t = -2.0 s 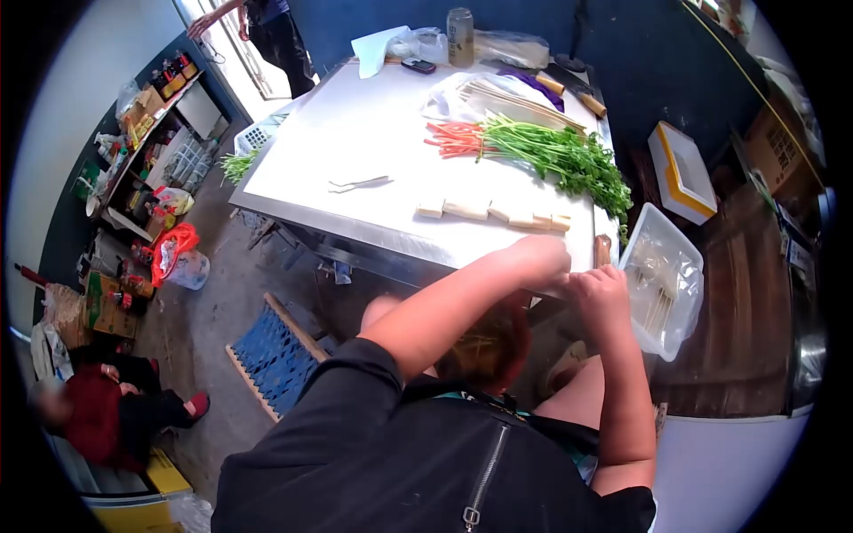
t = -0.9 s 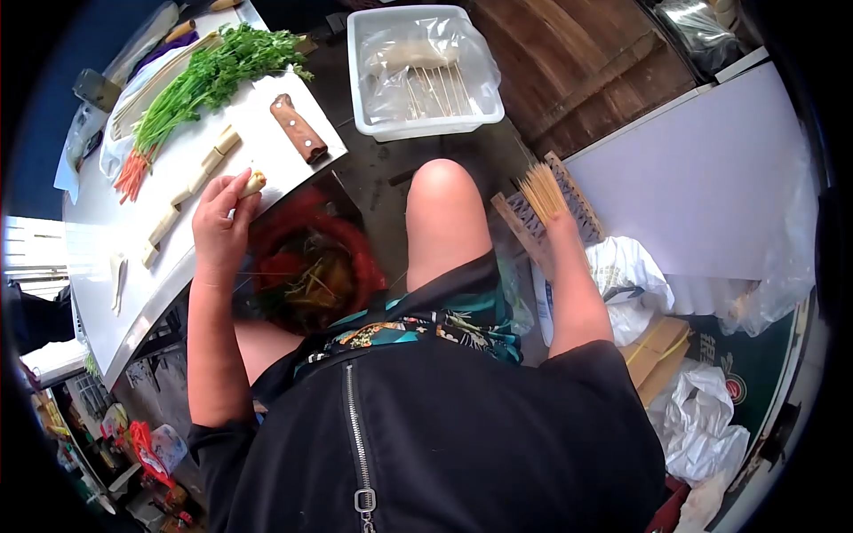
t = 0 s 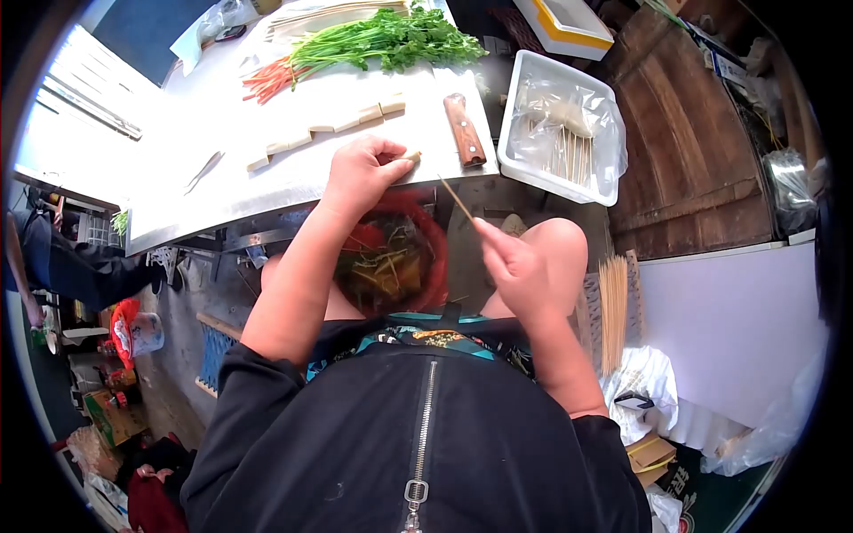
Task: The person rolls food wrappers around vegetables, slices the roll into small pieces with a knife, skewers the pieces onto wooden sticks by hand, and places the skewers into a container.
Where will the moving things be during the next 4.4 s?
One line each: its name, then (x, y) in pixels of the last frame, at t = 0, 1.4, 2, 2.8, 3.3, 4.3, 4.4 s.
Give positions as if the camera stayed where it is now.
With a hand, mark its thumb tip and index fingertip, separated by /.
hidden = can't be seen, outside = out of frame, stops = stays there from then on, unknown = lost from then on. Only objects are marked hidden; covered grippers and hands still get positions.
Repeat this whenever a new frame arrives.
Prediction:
pale tofu-skin roll: (408, 160) (409, 157) (434, 153) (429, 115) stops
pale tofu-skin roll: (392, 105) (392, 105) (392, 105) (398, 72) (398, 138) (402, 123) (401, 124)
wooden skewer: (460, 204) (440, 198) (450, 185) (449, 174) hidden hidden hidden
left hand: (409, 165)/(400, 154) (406, 164)/(400, 154) (430, 161)/(428, 150) (365, 147)/(366, 127) (396, 143)/(393, 134) (401, 153)/(397, 146) (402, 160)/(398, 152)
right hand: (490, 250)/(482, 224) (458, 230)/(453, 208) (454, 187)/(454, 182) (403, 74)/(406, 73) (414, 146)/(403, 135) (416, 155)/(413, 149) (414, 155)/(412, 149)

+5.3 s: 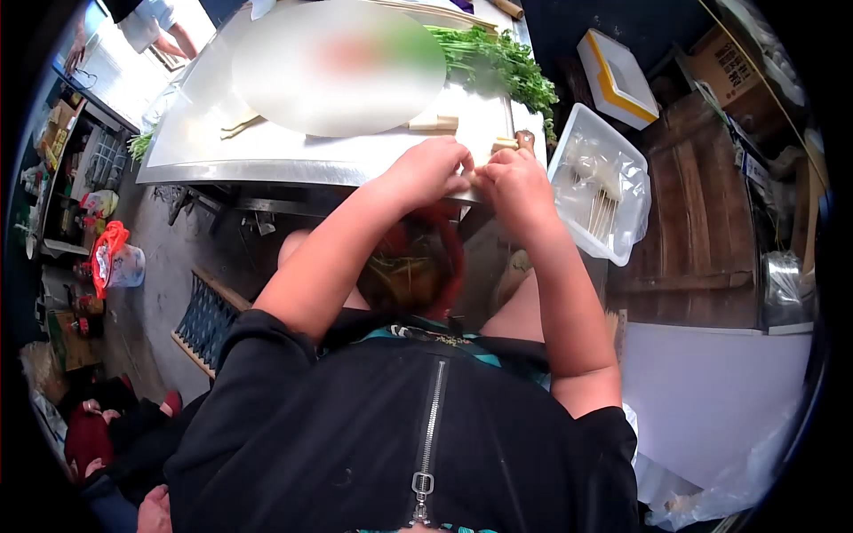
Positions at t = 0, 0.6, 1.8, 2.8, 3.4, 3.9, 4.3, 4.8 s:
pale tofu-skin roll: (505, 144) (505, 144) (511, 170) (505, 196) (499, 144) hidden hidden hidden
pale tofu-skin roll: (467, 179) (471, 176) (488, 145) (487, 142) (498, 134) hidden hidden hidden
pale tofu-skin roll: (446, 124) (446, 124) (446, 124) (446, 124) (446, 124) (446, 124) (455, 120) (444, 156)
wooden skewer: hidden hidden (525, 207) (519, 219) (514, 181) (506, 205) (506, 205) hidden
left hand: (463, 186)/(463, 168) (464, 185)/(462, 170) (486, 147)/(483, 141) (482, 143)/(486, 135) (464, 112)/(485, 96) (423, 243)/(434, 243) (414, 257)/(419, 258) (442, 156)/(444, 148)
right hand: (480, 181)/(482, 174) (480, 182)/(478, 172) (524, 255)/(529, 227) (525, 274)/(526, 248) (509, 207)/(512, 190) (448, 124)/(447, 111) (459, 118)/(462, 115) (461, 167)/(459, 160)

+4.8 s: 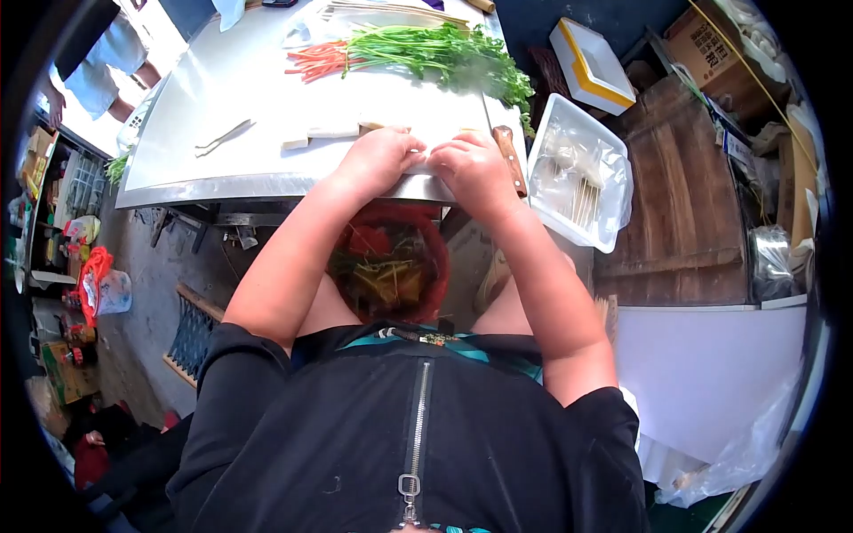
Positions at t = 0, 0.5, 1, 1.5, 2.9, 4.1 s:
pale tofu-skin roll: hidden (473, 142) (473, 142) (473, 142) hidden (475, 204)
pale tofu-skin roll: hidden (471, 134) (471, 134) (471, 134) hidden (469, 194)
pale tofu-skin roll: (421, 159) (423, 166) (429, 164) (424, 178) (418, 139) (441, 146)
left hand: (420, 158)/(421, 150) (420, 168)/(418, 166) (423, 175)/(420, 165) (413, 194)/(420, 172) (417, 151)/(414, 141) (447, 145)/(440, 136)
right hand: (440, 168)/(437, 161) (435, 171)/(435, 166) (436, 171)/(437, 163) (437, 190)/(433, 179) (432, 147)/(428, 133) (506, 271)/(505, 247)

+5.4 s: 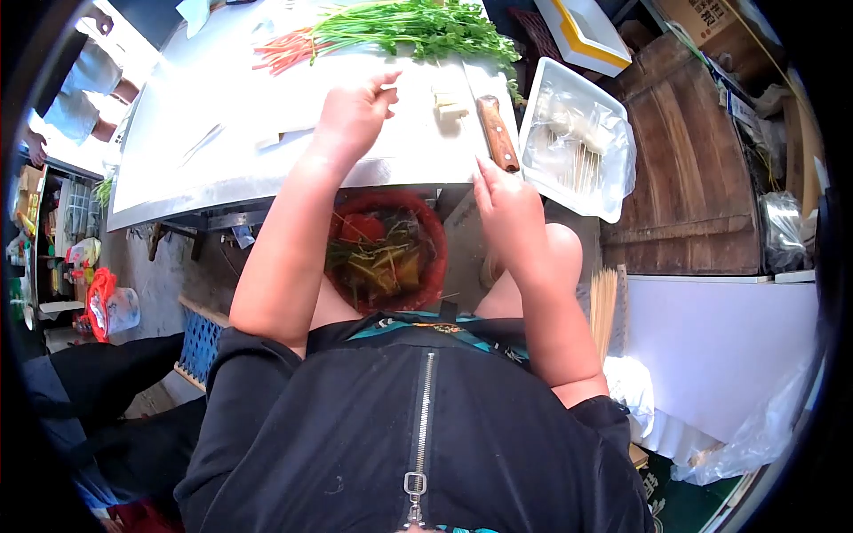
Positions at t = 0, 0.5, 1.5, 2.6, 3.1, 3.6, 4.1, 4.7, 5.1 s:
pale tofu-skin roll: hidden (373, 109) (382, 148) (387, 156) (398, 148) (384, 131) (380, 116) (395, 128) (407, 121)
left hand: (391, 97)/(396, 80) (333, 123)/(336, 103) (386, 157)/(379, 152) (388, 165)/(384, 148) (391, 147)/(386, 140) (385, 135)/(380, 131) (371, 131)/(372, 126) (405, 141)/(408, 135) (406, 122)/(398, 119)
right hand: (472, 181)/(475, 165) (373, 106)/(375, 97) (398, 155)/(400, 145) (403, 156)/(403, 148) (420, 158)/(425, 165) (405, 139)/(400, 129) (410, 118)/(400, 111) (410, 141)/(403, 120) (476, 184)/(481, 170)

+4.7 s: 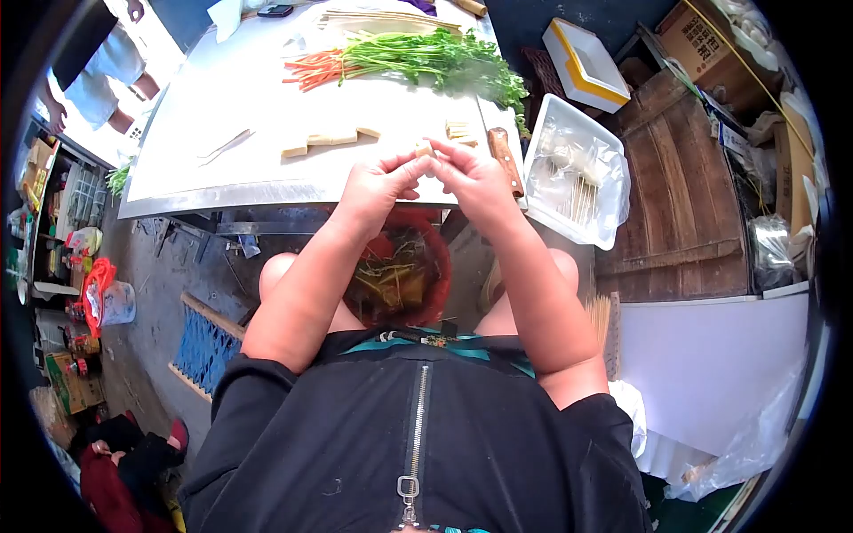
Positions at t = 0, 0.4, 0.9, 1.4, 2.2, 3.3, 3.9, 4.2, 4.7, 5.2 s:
pale tofu-skin roll: (461, 141) (463, 146) (458, 201) (455, 194) (425, 193) (397, 221) (351, 198) (335, 195) (362, 203) (365, 210)
pale tofu-skin roll: (458, 132) (460, 138) (451, 191) (448, 185) (424, 177) (391, 205) (340, 186) (324, 184) (349, 190) (354, 196)
pale tofu-skin roll: (456, 124) (456, 130) (445, 180) (442, 176) (426, 163) (384, 191) (330, 176) (313, 177) (336, 180) (346, 179)
pale tofu-skin roll: (422, 149) (427, 145) (425, 144) (426, 148) (431, 151) (380, 181) (321, 168) (303, 169) (324, 171) (333, 166)
wooden skewer: hidden (480, 182) (477, 222) (475, 218) (448, 257) (414, 271) (403, 259) (393, 253) stops
left hand: (428, 162)/(429, 158) (426, 146)/(418, 143) (427, 143)/(417, 135) (427, 147)/(422, 140) (413, 150)/(437, 150) (391, 193)/(404, 170) (338, 178)/(347, 157) (316, 178)/(328, 158) (348, 184)/(346, 159) (322, 165)/(348, 146)
right hand: (433, 162)/(426, 143) (485, 207)/(489, 195) (494, 264)/(492, 242) (492, 254)/(489, 234) (558, 279)/(563, 264) (601, 357)/(602, 359) (457, 297)/(445, 271) (445, 295)/(432, 270) (460, 299)/(448, 274) (455, 302)/(443, 277)

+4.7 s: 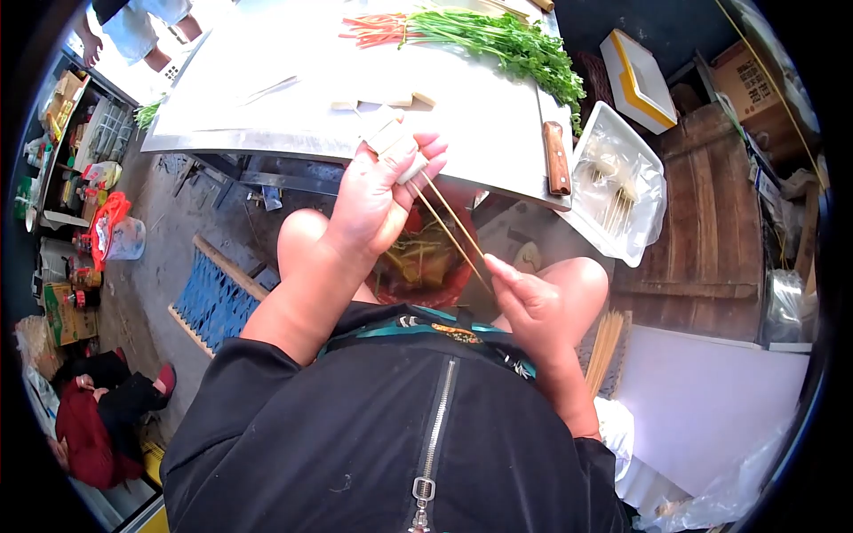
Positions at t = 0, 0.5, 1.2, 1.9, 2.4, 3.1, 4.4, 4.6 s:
pale tofu-skin roll: (411, 168) (416, 175) (430, 196) (462, 224) (535, 230) (644, 196) hidden hidden
pale tofu-skin roll: (399, 152) (407, 157) (423, 178) (456, 205) (533, 213) (646, 185) hidden hidden
pale tofu-skin roll: (388, 139) (401, 138) (417, 159) (447, 186) (533, 194) (647, 176) hidden hidden
pale tofu-skin roll: (378, 127) (392, 121) (407, 142) (433, 168) (532, 173) (649, 167) hidden hidden
wooden skewer: (440, 221) (443, 227) (450, 236) (470, 256) (540, 268) hidden hidden hidden
wooden skewer: (450, 213) (450, 216) (461, 231) (482, 248) (548, 260) hidden hidden hidden
left hand: (403, 144)/(403, 119) (382, 117)/(411, 104) (406, 140)/(428, 120) (448, 169)/(469, 152) (533, 183)/(536, 153) (563, 183)/(576, 175) (355, 37)/(339, 15) (355, 72)/(344, 51)
right hand: (495, 285)/(488, 258) (490, 288)/(484, 259) (488, 293)/(483, 263) (490, 284)/(486, 255) (544, 307)/(556, 276) (643, 215)/(639, 211) (625, 162)/(629, 150) (448, 87)/(448, 80)

